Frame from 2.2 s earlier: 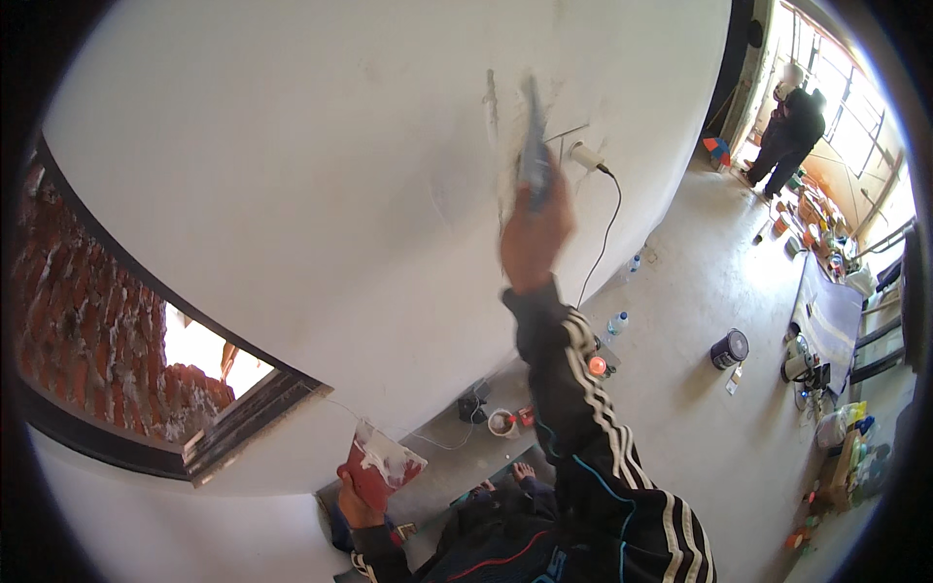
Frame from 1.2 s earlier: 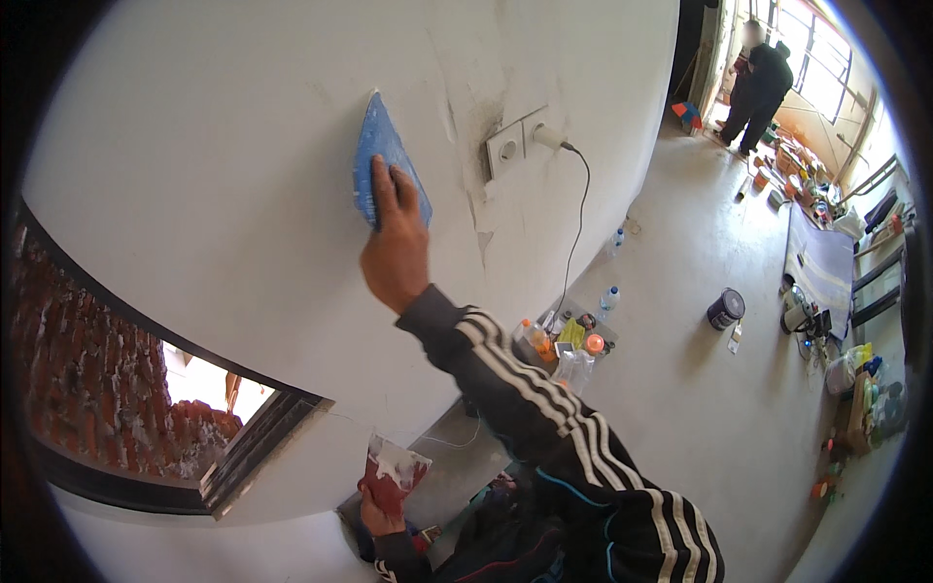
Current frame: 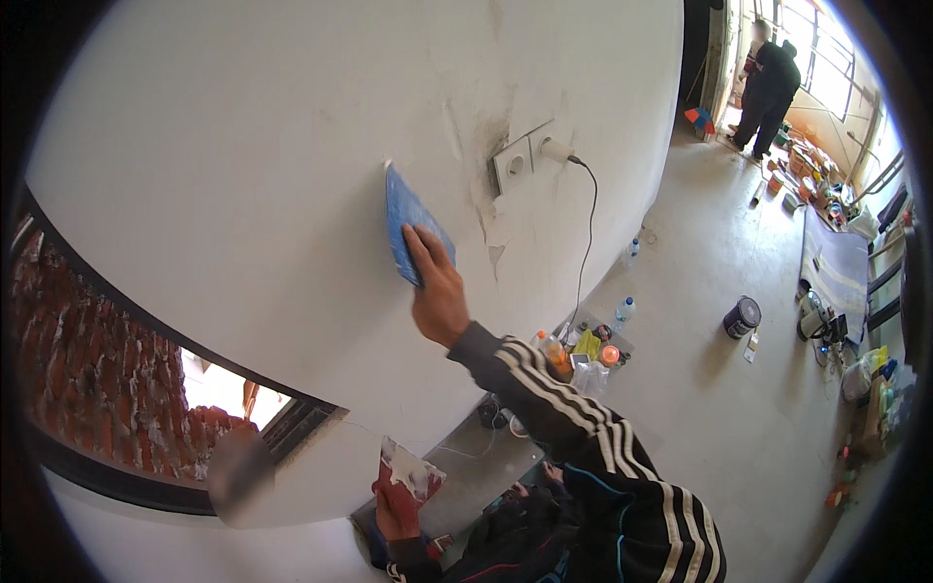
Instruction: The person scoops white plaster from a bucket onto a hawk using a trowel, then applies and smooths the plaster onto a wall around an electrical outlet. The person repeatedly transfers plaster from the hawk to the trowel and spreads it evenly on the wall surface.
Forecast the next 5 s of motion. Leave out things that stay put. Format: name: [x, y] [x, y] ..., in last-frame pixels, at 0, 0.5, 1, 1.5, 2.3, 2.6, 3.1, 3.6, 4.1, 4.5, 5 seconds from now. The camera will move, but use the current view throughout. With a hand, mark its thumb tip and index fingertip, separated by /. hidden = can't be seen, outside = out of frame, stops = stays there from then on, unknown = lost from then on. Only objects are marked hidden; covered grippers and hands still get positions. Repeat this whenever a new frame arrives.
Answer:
blue plastering scraper: [414, 226] [411, 194] [458, 149] [463, 191] [455, 119] [388, 216] [501, 42] [435, 251] [446, 94] [457, 259] [487, 77]
red plastering scraper: [407, 475] [409, 489] [411, 484] [411, 481] [407, 495] [402, 494] [410, 495] [420, 478] [420, 488] [425, 488] [417, 487]
left hand: [375, 491]/[382, 474] [381, 499]/[385, 479] [378, 496]/[386, 479] [378, 496]/[387, 477] [375, 509]/[381, 492] [373, 509]/[381, 488] [373, 513]/[382, 492] [385, 492]/[397, 472] [386, 504]/[397, 485] [393, 506]/[406, 484] [382, 502]/[393, 485]
right hand: [431, 278]/[411, 228] [414, 252]/[404, 195] [453, 200]/[468, 148] [464, 245]/[471, 192] [429, 152]/[451, 93] [376, 264]/[376, 204] [513, 70]/[504, 27] [480, 281]/[436, 253] [484, 127]/[438, 117] [484, 290]/[447, 278] [484, 126]/[490, 80]

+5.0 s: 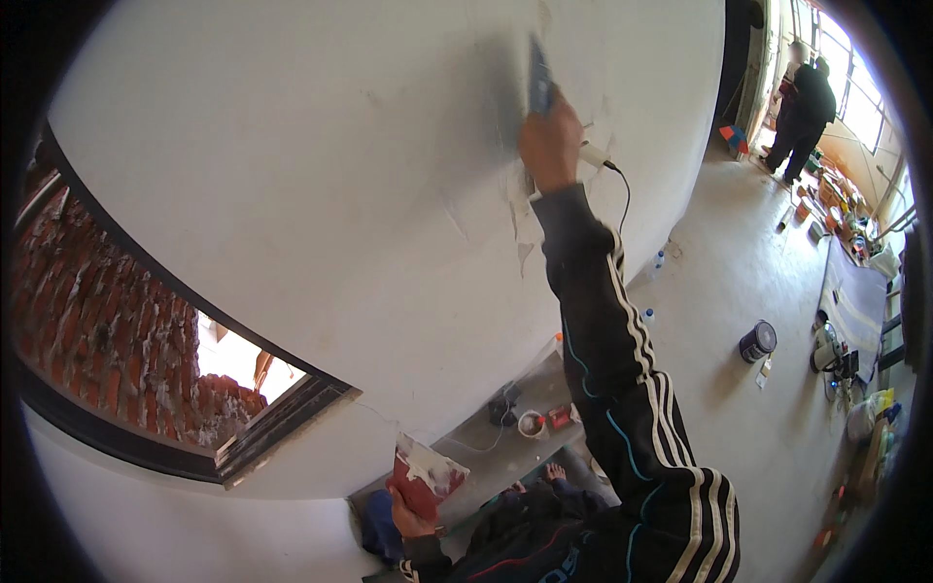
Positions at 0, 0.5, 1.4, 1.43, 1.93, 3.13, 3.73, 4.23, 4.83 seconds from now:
blue plastering scraper: [538, 76] [439, 216] [451, 184] [445, 158] [471, 162] [483, 243] [536, 251] [518, 241] [601, 429]
red plastering scraper: [424, 477] [427, 465] [433, 461] [434, 462] [452, 477] [408, 505] [412, 465] [417, 466] [470, 445]
left hand: [388, 488]/[400, 472] [390, 474]/[406, 455] [392, 470]/[408, 453] [392, 472]/[408, 455] [417, 495]/[425, 476] [375, 507]/[386, 489] [372, 466]/[389, 453] [376, 467]/[394, 455] [427, 436]/[450, 432]
right hand: [532, 125]/[541, 80] [468, 278]/[457, 221] [487, 230]/[460, 201] [491, 200]/[457, 174] [503, 197]/[462, 179] [467, 288]/[481, 247] [533, 289]/[537, 251] [516, 288]/[520, 248] [624, 446]/[619, 411]

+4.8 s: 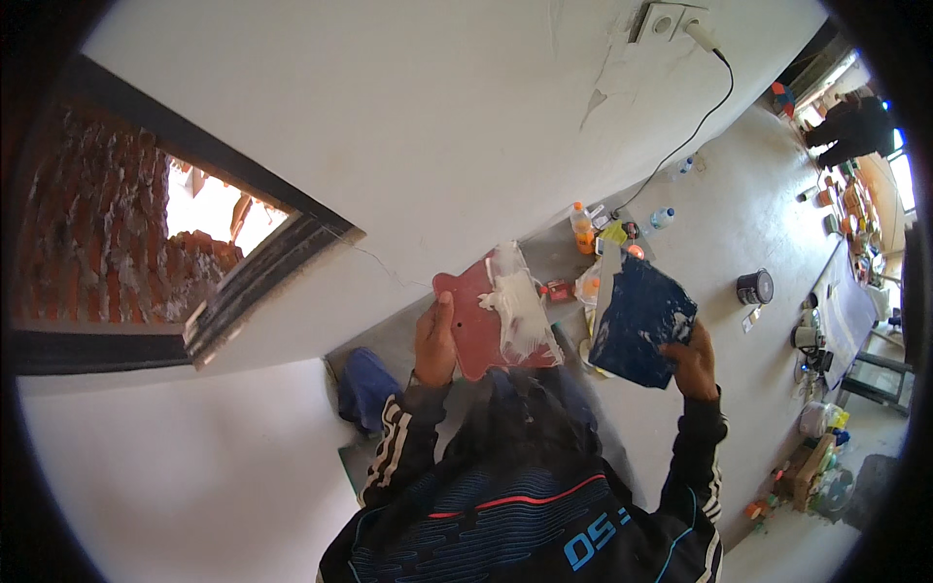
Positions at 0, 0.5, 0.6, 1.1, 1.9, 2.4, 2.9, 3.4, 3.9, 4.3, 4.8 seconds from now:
blue plastering scraper: [641, 321] [658, 305] [671, 298] [688, 305] [713, 276] [624, 134] [534, 119] [584, 85] [601, 83] [557, 97] [556, 94]
red plastering scraper: [496, 310] [592, 327] [604, 317] [619, 284] [582, 267] [423, 371] [406, 387] [390, 374] [394, 354] [397, 350] [398, 359]
left hand: [444, 294]/[471, 291] [566, 287]/[578, 299] [580, 275]/[589, 287] [597, 249]/[594, 267] [538, 257]/[550, 249] [381, 382]/[397, 359] [366, 396]/[382, 376] [350, 376]/[367, 352] [352, 355]/[371, 333] stops
right hand: [663, 347]/[663, 305] [690, 332]/[675, 291] [698, 326]/[690, 291] [711, 318]/[706, 284] [746, 287]/[729, 249] [614, 173]/[632, 141] [517, 160]/[534, 114] [556, 133]/[581, 89] [583, 129]/[611, 88] [556, 150]/[572, 103] [520, 133]/[543, 86]

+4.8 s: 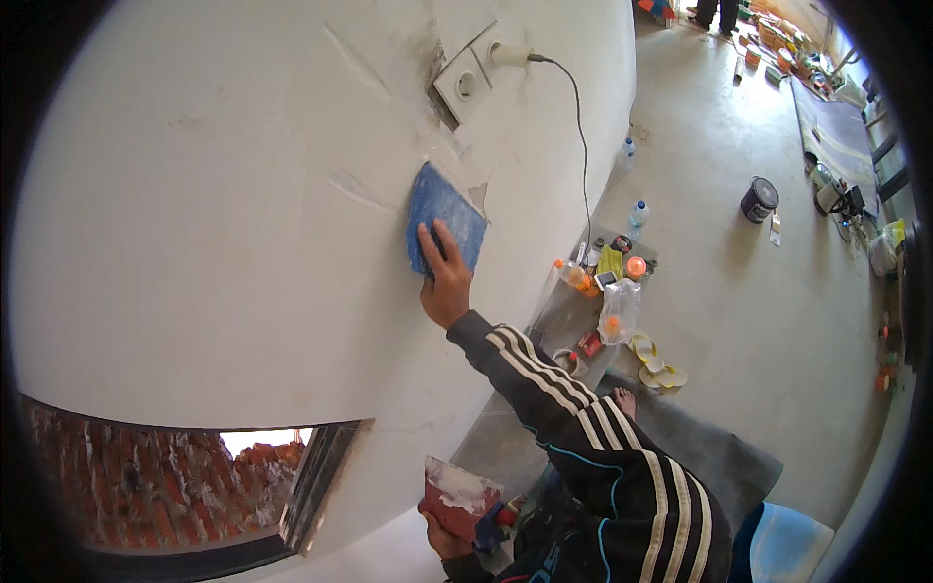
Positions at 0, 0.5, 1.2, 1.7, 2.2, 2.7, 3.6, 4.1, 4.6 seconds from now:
blue plastering scraper: [443, 222] [473, 187] [493, 251] [423, 233] [481, 191] [386, 252] [461, 290] [481, 186] [446, 176]
red plastering scraper: [459, 498] [462, 497] [468, 500] [472, 515] [467, 518] [457, 509] [449, 505] [447, 510] [448, 497]
left hand: [421, 511]/[433, 485] [422, 515]/[435, 488] [429, 518]/[439, 492] [433, 534]/[442, 503] [429, 538]/[440, 509] [425, 526]/[432, 498] [417, 524]/[428, 494] [417, 527]/[425, 497] [418, 518]/[423, 488]
right hand: [441, 274]/[424, 229] [491, 236]/[480, 189] [512, 295]/[498, 253] [420, 287]/[408, 239] [481, 235]/[486, 188] [430, 306]/[410, 261] [492, 315]/[476, 281] [499, 234]/[491, 188] [463, 236]/[443, 187]

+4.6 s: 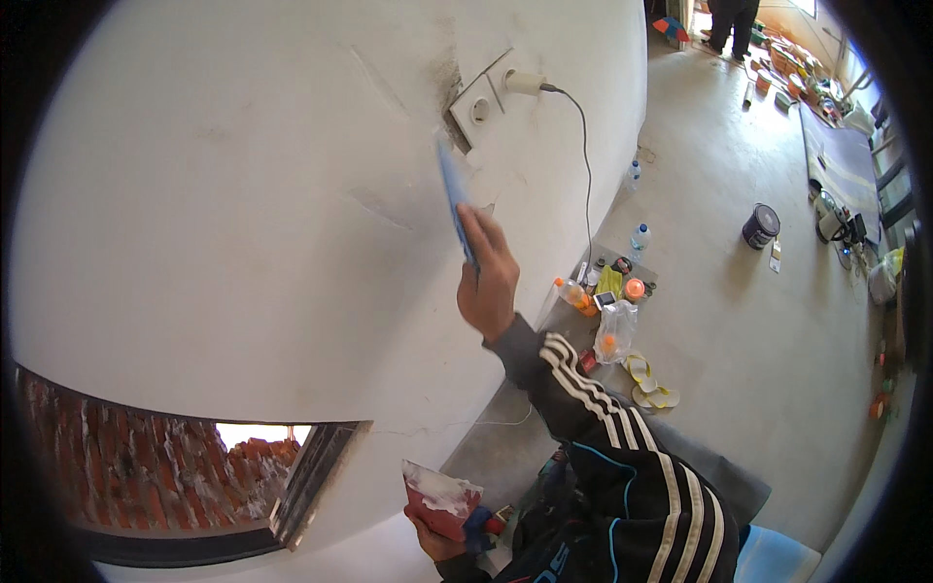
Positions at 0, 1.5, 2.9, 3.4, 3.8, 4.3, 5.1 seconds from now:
blue plastering scraper: [456, 200] [378, 179] [476, 241] [510, 256] [458, 284] [464, 279] [475, 272]
right hand: [468, 255]/[453, 210] [399, 233]/[381, 166] [459, 281]/[477, 240] [512, 281]/[519, 249] [480, 318]/[473, 283] [467, 318]/[455, 283] [480, 307]/[478, 271]

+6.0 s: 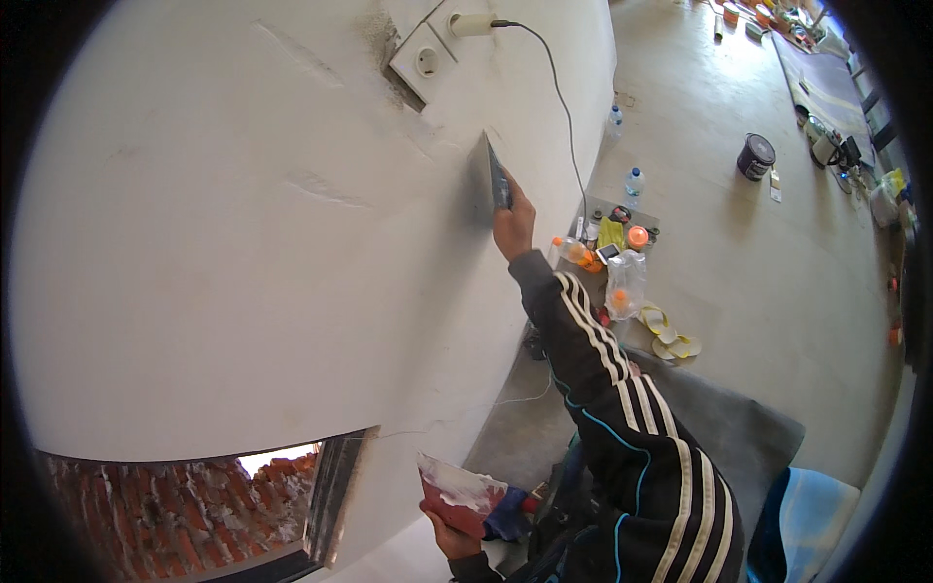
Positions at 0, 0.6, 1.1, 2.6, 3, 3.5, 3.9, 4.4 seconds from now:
blue plastering scraper: [497, 178] [443, 282] [396, 222] [498, 224] [428, 253] [411, 277] [484, 184] [475, 326]
red plastering scraper: [459, 494] [459, 491] [458, 495] [465, 492] [461, 480] [456, 487] [459, 487] [463, 469]
left hand: [424, 513]/[432, 486] [423, 509]/[431, 483] [424, 513]/[432, 485] [428, 507]/[437, 478] [424, 495]/[432, 469] [423, 501]/[433, 476] [425, 507]/[431, 480] [425, 477]/[438, 445]
right hand: [506, 216]/[503, 172] [473, 321]/[453, 280] [427, 274]/[404, 217] [500, 234]/[499, 200] [471, 291]/[449, 248] [438, 321]/[409, 285] [484, 222]/[489, 176] [502, 337]/[491, 316]

